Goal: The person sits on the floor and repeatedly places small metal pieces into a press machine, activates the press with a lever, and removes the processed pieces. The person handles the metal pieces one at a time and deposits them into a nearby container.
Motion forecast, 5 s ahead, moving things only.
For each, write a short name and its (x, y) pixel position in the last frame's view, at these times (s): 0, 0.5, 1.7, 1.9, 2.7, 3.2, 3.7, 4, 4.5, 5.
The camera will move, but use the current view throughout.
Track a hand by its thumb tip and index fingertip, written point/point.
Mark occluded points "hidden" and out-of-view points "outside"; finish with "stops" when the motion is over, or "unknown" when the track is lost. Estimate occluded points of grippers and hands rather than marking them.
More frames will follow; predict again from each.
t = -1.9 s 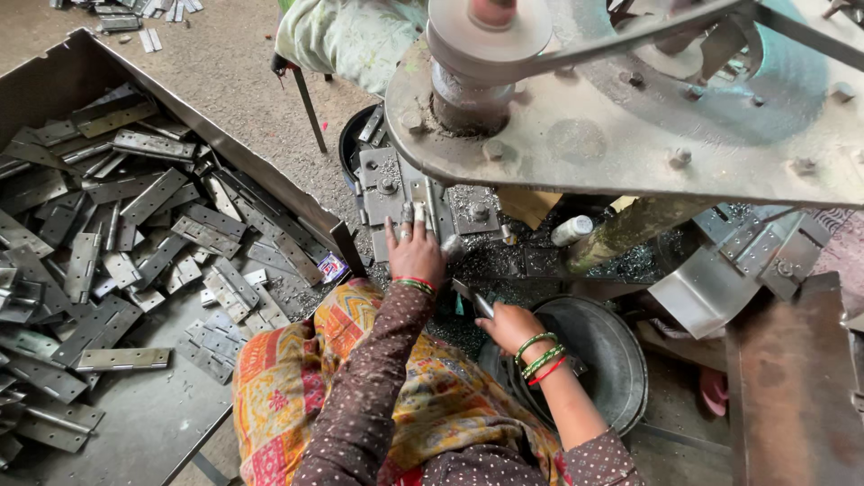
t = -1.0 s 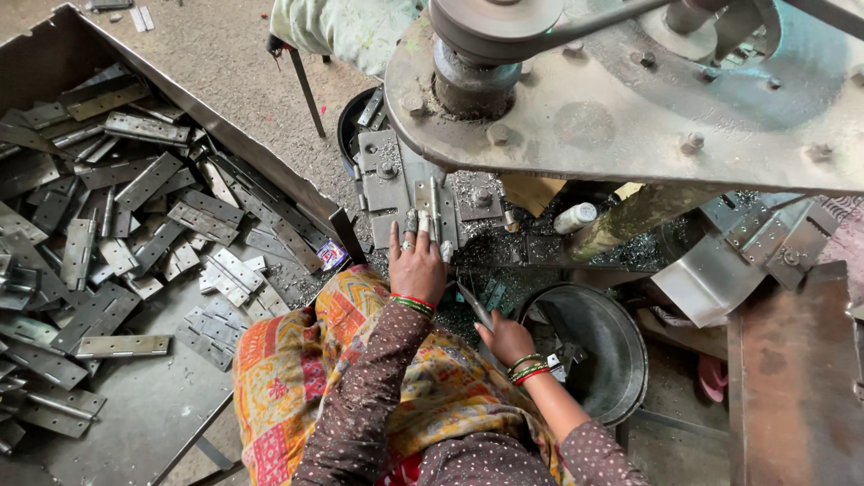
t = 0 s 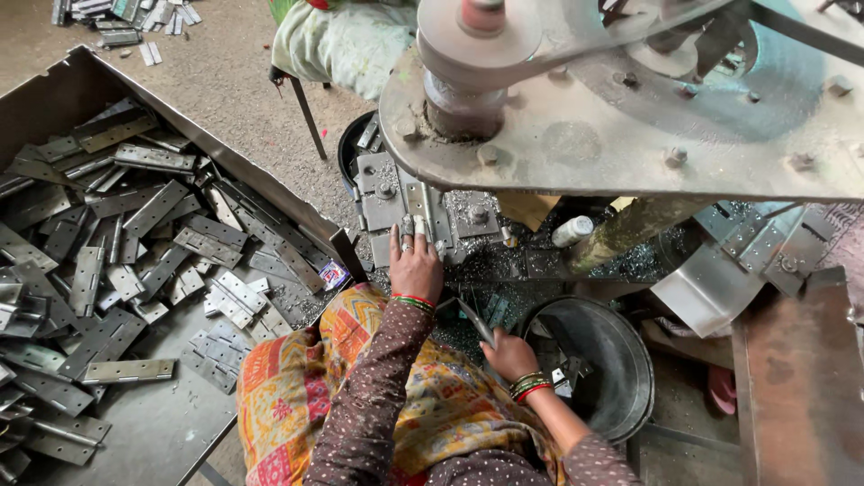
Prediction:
metal press lever: (478, 323) (478, 305) (505, 317) (490, 316) (491, 310) (487, 309) (475, 302) (484, 307) (475, 302) (477, 321)
steel hinge: (425, 208) (419, 190) stops
steel hinge: (235, 297) (235, 297) (235, 297) (235, 297) (239, 301) (247, 297) (353, 271) (430, 248) (434, 229) (431, 227)
left hand: (430, 251)/(424, 243) (433, 229)/(430, 225) (360, 252)/(348, 243) (253, 280)/(237, 282) (233, 314)/(222, 312) (236, 307)/(222, 304) (331, 300)/(330, 271) (421, 266)/(401, 250) (435, 266)/(429, 250) (434, 264)/(426, 250)
right hand: (481, 339)/(496, 337) (482, 330)/(501, 323) (513, 307)/(522, 295) (504, 310)/(513, 298) (506, 315)/(516, 307) (502, 314)/(510, 306) (491, 311)/(499, 308) (486, 309)/(497, 306) (480, 323)/(498, 315) (481, 338)/(495, 331)

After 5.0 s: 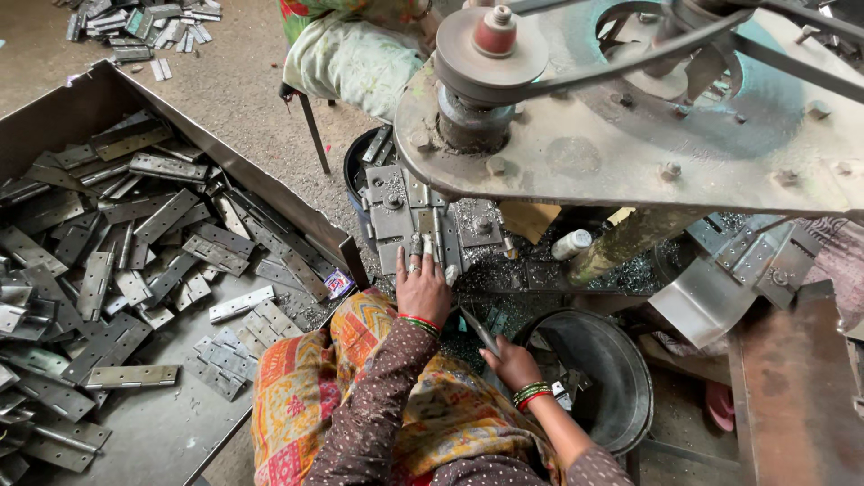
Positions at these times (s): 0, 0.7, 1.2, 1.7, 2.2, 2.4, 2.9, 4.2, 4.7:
steel hinge: (436, 236) (430, 223) (432, 213) (425, 200) (429, 207) (444, 250) (444, 262) (437, 237) (435, 236)
left hand: (439, 273)/(430, 258) (433, 255)/(427, 245) (435, 242)/(429, 235) (425, 232)/(423, 227) (437, 244)/(428, 246) (450, 289)/(446, 272) (419, 270)/(423, 254) (456, 266)/(435, 251) (437, 273)/(432, 258)
right hand: (483, 347)/(497, 341) (481, 348)/(495, 338) (483, 348)/(498, 336) (483, 344)/(501, 335) (496, 313)/(508, 312) (509, 300)/(516, 298) (510, 304)/(518, 301) (502, 312)/(513, 306) (479, 346)/(501, 341)

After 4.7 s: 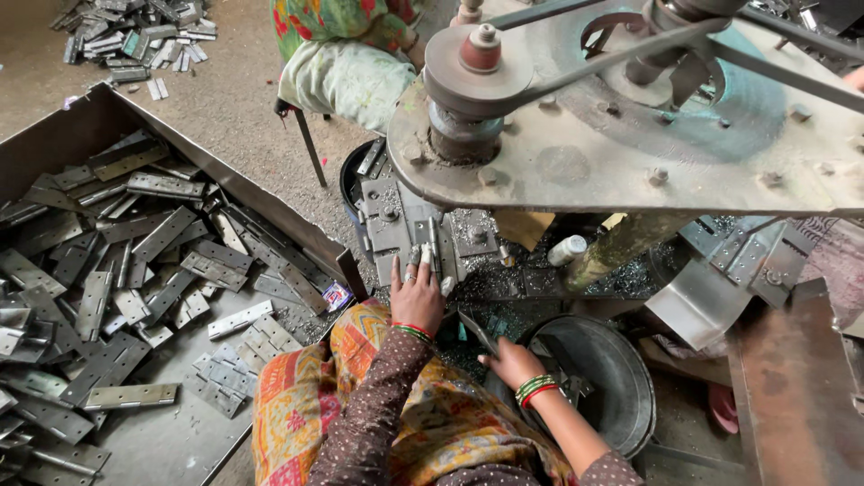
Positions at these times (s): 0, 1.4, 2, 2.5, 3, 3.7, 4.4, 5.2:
metal press lever: (478, 333) (479, 325) (495, 324) (489, 331) (487, 327) (475, 315) (483, 335) (482, 334)
steel hinge: (432, 246) (420, 210) (419, 205) (419, 205) (419, 205) (419, 205) (419, 205) hidden
steel hinge: (240, 319) (240, 319) (240, 319) (255, 318) (246, 321) (429, 252) (435, 244) (430, 229)
left hand: (436, 283)/(431, 268) (424, 243)/(421, 237) (326, 286)/(319, 270) (243, 321)/(251, 308) (230, 330)/(236, 322) (420, 287)/(415, 268) (440, 285)/(430, 269) (433, 271)/(428, 262)
right hand: (481, 354)/(502, 349) (484, 349)/(503, 343) (511, 327)/(516, 319) (506, 328)/(515, 323) (503, 326)/(511, 321) (489, 326)/(500, 324) (487, 353)/(501, 351) (487, 356)/(499, 347)

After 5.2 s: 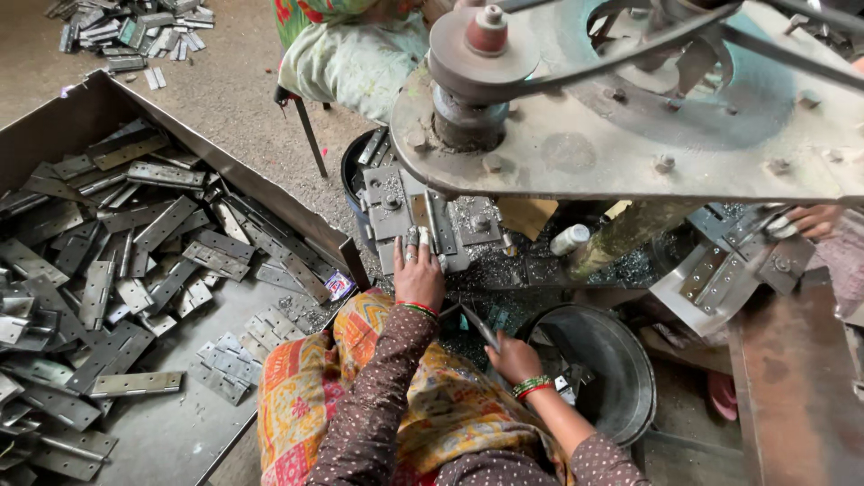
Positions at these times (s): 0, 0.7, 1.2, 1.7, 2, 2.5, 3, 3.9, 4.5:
steel hinge: (429, 221) (429, 224) (426, 211) (423, 203) (425, 205) (456, 261) (402, 246) (444, 234) (435, 236)
left hand: (432, 264)/(427, 254) (436, 269)/(429, 260) (431, 258)/(427, 256) (424, 232)/(421, 231) (427, 245)/(422, 244) (450, 278)/(449, 272) (428, 252)/(425, 238) (448, 270)/(435, 250) (444, 270)/(431, 253)
right hand: (485, 349)/(497, 340) (483, 348)/(499, 342) (480, 355)/(495, 345) (483, 346)/(495, 338) (490, 319)/(503, 315) (507, 303)/(516, 297) (506, 306)/(516, 298) (501, 310)/(511, 305) (494, 315)/(509, 308)

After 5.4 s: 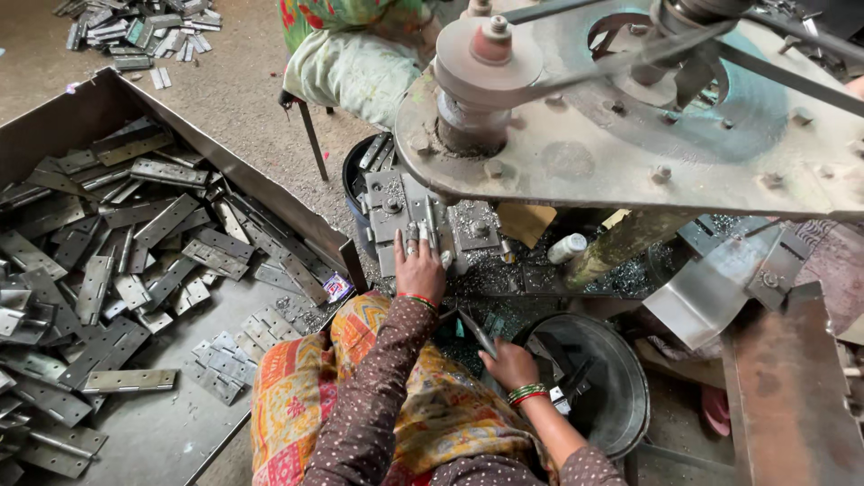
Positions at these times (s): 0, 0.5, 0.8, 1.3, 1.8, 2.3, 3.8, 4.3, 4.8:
metal press lever: (478, 332) (481, 322) (480, 326) (481, 326) (491, 322) (487, 322) (480, 328) (479, 315) (478, 319)
steel hinge: (428, 223) (430, 211) (430, 208) (425, 197) (422, 197) (422, 197) (422, 197) hidden hidden
steel hinge: (269, 329) (269, 329) (269, 329) (269, 329) (269, 329) (257, 317) (437, 234) (439, 227) (433, 222)
left hand: (434, 255)/(428, 240) (438, 244)/(433, 233) (438, 251)/(433, 247) (434, 234)/(428, 228) (301, 310)/(287, 293) (275, 318)/(258, 305) (439, 275)/(432, 263) (440, 260)/(433, 250) (440, 254)/(430, 243)
right hand: (483, 354)/(497, 348) (484, 343)/(499, 331) (481, 348)/(497, 342) (483, 344)/(497, 336) (501, 316)/(510, 305) (499, 322)/(509, 313) (478, 352)/(501, 353) (482, 340)/(502, 329) (480, 347)/(500, 334)

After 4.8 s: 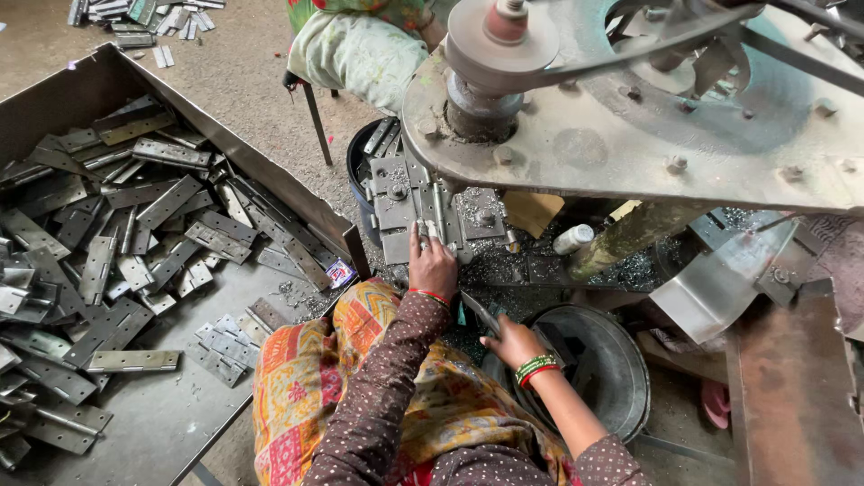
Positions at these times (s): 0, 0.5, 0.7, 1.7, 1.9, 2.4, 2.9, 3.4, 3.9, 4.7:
steel hinge: (437, 215) (436, 217) (439, 218) (435, 201) (434, 202) (426, 190) (429, 188) (448, 246) (449, 255) (420, 236)
left hand: (443, 248)/(434, 236) (444, 252)/(434, 245) (442, 251)/(435, 240) (439, 238)/(432, 230) (438, 236)/(432, 227) (429, 224)/(425, 220) (430, 227)/(427, 228) (455, 284)/(448, 270) (437, 256)/(431, 246) (422, 256)/(400, 232)
right hand: (483, 342)/(503, 329) (483, 345)/(498, 339) (484, 343)/(504, 333) (483, 346)/(498, 338) (487, 339)/(507, 330) (483, 346)/(500, 341) (483, 344)/(497, 332) (499, 300)/(514, 291) (501, 304)/(515, 296) (501, 306)/(513, 299)

